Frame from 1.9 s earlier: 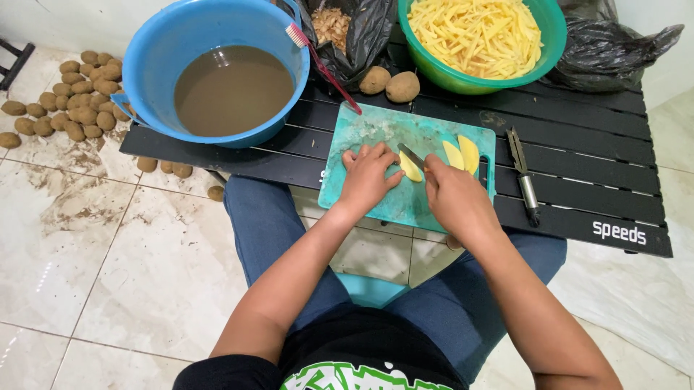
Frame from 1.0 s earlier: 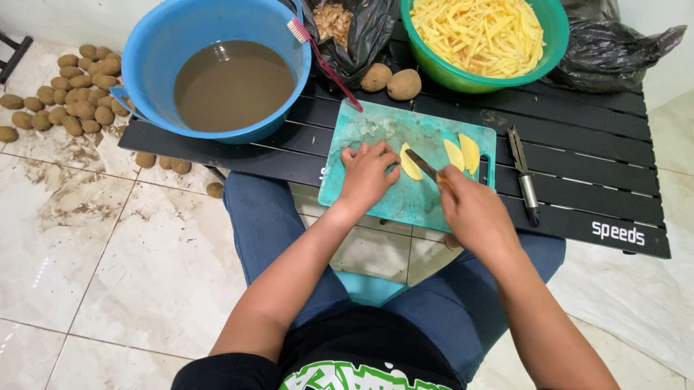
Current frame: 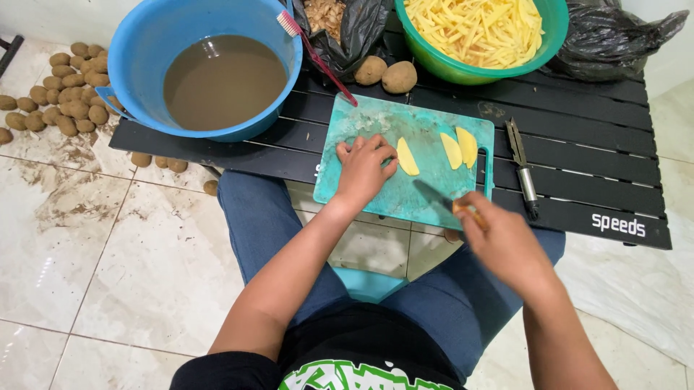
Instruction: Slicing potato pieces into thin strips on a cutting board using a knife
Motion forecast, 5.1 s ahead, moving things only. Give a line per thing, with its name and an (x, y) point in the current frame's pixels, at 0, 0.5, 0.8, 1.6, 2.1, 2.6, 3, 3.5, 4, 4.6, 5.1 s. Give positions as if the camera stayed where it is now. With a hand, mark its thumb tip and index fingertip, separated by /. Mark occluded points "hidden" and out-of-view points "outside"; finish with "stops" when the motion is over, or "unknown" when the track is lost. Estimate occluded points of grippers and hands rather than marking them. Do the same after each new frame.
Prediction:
orange-handled knife: (450, 205) (458, 178) (447, 178) (442, 174) (453, 171) (455, 169) (455, 169) (456, 169) (477, 159) (482, 160) (494, 160)
yellow potato slice: (407, 157) (407, 159) (404, 159) (442, 38) (471, 39) hidden hidden hidden hidden hidden hidden
left hand: (396, 164)/(393, 164) (398, 163)/(395, 163) (391, 152)/(391, 146) (465, 29)/(457, 37) (489, 26)/(482, 31) (485, 45)/(484, 36) (465, 56)/(472, 61) (459, 42)/(467, 34) (459, 67)/(472, 49) (492, 13)/outside (482, 45)/outside
right hand: (464, 223)/(454, 210) (470, 180)/(463, 173) (459, 178)/(452, 169) (457, 184)/(452, 173) (465, 182)/(458, 176) (468, 181)/(458, 173) (467, 182)/(458, 174) (469, 182)/(461, 173) (488, 177)/(484, 165) (491, 176)/(487, 166) (501, 177)/(499, 168)

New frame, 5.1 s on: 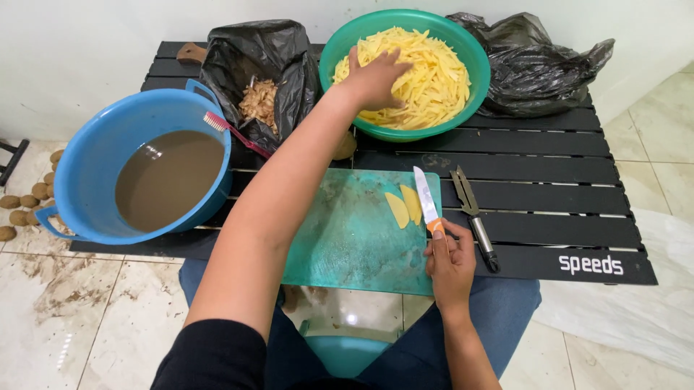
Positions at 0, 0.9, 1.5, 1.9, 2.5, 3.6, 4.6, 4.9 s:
orange-handled knife: (432, 217) (443, 215) (436, 216) (376, 230) (363, 223) (357, 221) stops
yellow potato slice: (397, 209) (400, 212) (359, 220) stops
left hand: (402, 107)/(415, 63) (397, 217)/(400, 202) (350, 226)/(362, 220) (352, 236)/(352, 222) (355, 233)/(348, 219) stops
right hand: (440, 235)/(439, 223) (448, 234)/(452, 221) (442, 234)/(445, 222) (382, 247)/(383, 231) (369, 236)/(366, 226) (365, 236)/(363, 228) (367, 243)/(366, 229) (364, 237)/(365, 229)

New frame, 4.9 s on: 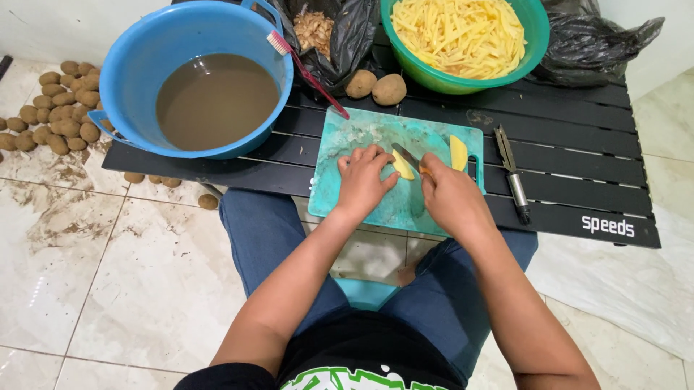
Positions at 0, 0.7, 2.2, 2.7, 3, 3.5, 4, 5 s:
orange-handled knife: (418, 165) (448, 201) (462, 188) (436, 184) (433, 188) (428, 180) (436, 179) (441, 177)
yellow potato slice: (402, 166) (402, 163) (402, 163) (399, 164) (393, 167) (432, 57) (452, 52) hidden
left hand: (395, 178)/(391, 166) (393, 175)/(391, 167) (391, 173)/(388, 168) (388, 169)/(391, 159) (405, 167)/(397, 163) (446, 60)/(443, 63) (464, 59)/(450, 59) (426, 58)/(431, 61)
right hand: (425, 177)/(422, 171) (458, 216)/(452, 201) (476, 196)/(472, 186) (448, 189)/(442, 179) (448, 194)/(441, 183) (442, 190)/(438, 180) (448, 190)/(444, 178) (453, 189)/(445, 180)

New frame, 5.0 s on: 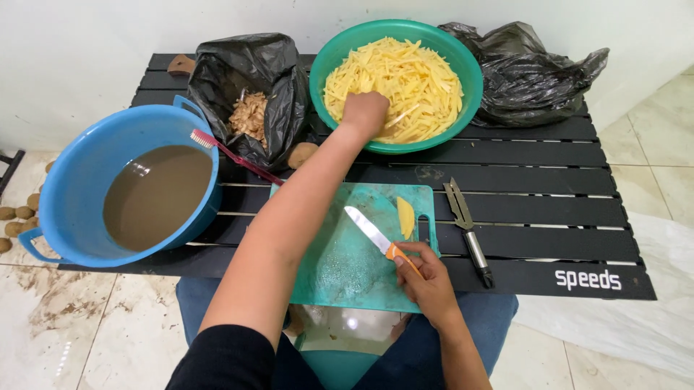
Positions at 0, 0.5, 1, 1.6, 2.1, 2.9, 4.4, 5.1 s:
orange-handled knife: (386, 246) (452, 231) (432, 231) (391, 251) (355, 233) (369, 281) (351, 248) (364, 277)
yellow potato slice: (406, 217) (406, 217) (399, 220) (341, 235) (345, 233) stops
left hand: (372, 118)/(377, 120) (408, 160)/(405, 163) (403, 209)/(399, 198) (335, 235)/(333, 216) (345, 245)/(341, 227) (343, 245)/(339, 229) (339, 239)/(338, 234) (341, 239)/(338, 235)
right hand: (399, 260)/(393, 248) (449, 251)/(459, 243) (432, 251)/(439, 238) (396, 270)/(398, 254) (360, 247)/(358, 232) (376, 303)/(373, 285) (359, 263)/(356, 244) (375, 295)/(371, 278)

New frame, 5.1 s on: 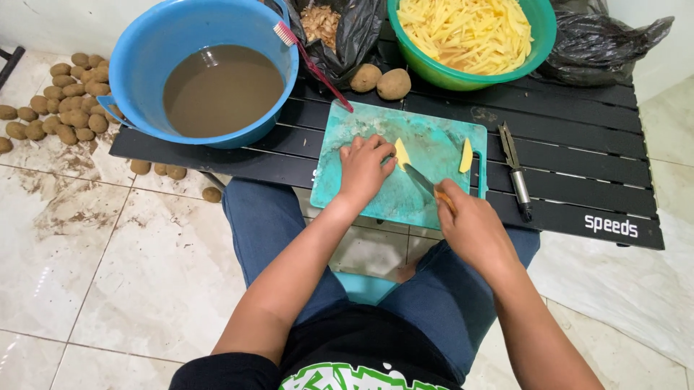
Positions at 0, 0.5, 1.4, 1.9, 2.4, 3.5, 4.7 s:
orange-handled knife: (432, 190) (453, 177) (439, 175) (444, 174) (446, 174) (444, 175) (505, 169)
yellow potato slice: (401, 154) (403, 155) (432, 83) (462, 43) hidden hidden hidden
narrow yellow potato slice: (466, 155) (466, 155) (466, 155) (466, 155) (466, 155) (466, 155) (434, 129)
left hand: (395, 164)/(392, 160) (392, 160)/(390, 160) (435, 93)/(434, 100) (464, 54)/(453, 38) (461, 30)/(484, 12) (445, 70)/(443, 68) (436, 137)/(428, 141)
right hand: (443, 204)/(435, 192) (468, 181)/(463, 173) (455, 187)/(451, 173) (457, 187)/(449, 176) (458, 188)/(451, 175) (458, 188)/(453, 175) (506, 187)/(514, 178)

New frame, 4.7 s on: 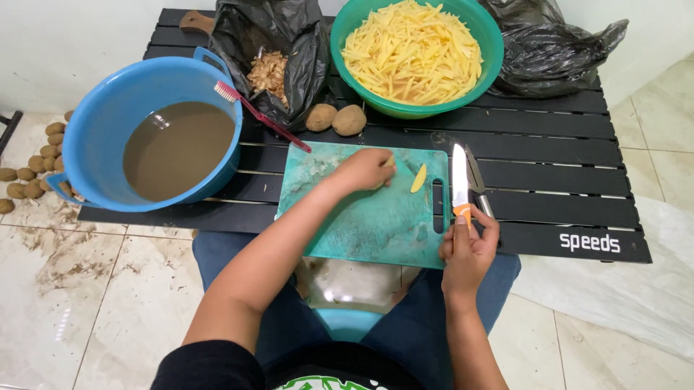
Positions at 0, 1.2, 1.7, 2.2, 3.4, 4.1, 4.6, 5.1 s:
orange-handled knife: (461, 199) (381, 205) (390, 231) (388, 217) (383, 218) (375, 216) (391, 245) (404, 258)
narrow yellow potato slice: (389, 163) (365, 203) (364, 201) (363, 202) (364, 203) (365, 207) stops
left hand: (393, 169)/(387, 174) (366, 217)/(358, 201) (368, 218)/(359, 200) (366, 216)/(357, 200) (352, 211)/(359, 198) (353, 211)/(358, 199) (352, 211)/(356, 201) (358, 221)/(371, 215)
right hand: (464, 219)/(471, 207) (387, 219)/(383, 204) (396, 246)/(392, 232) (394, 234)/(390, 217) (393, 235)/(387, 218) (381, 231)/(378, 219) (400, 265)/(394, 248) (415, 280)/(413, 262)

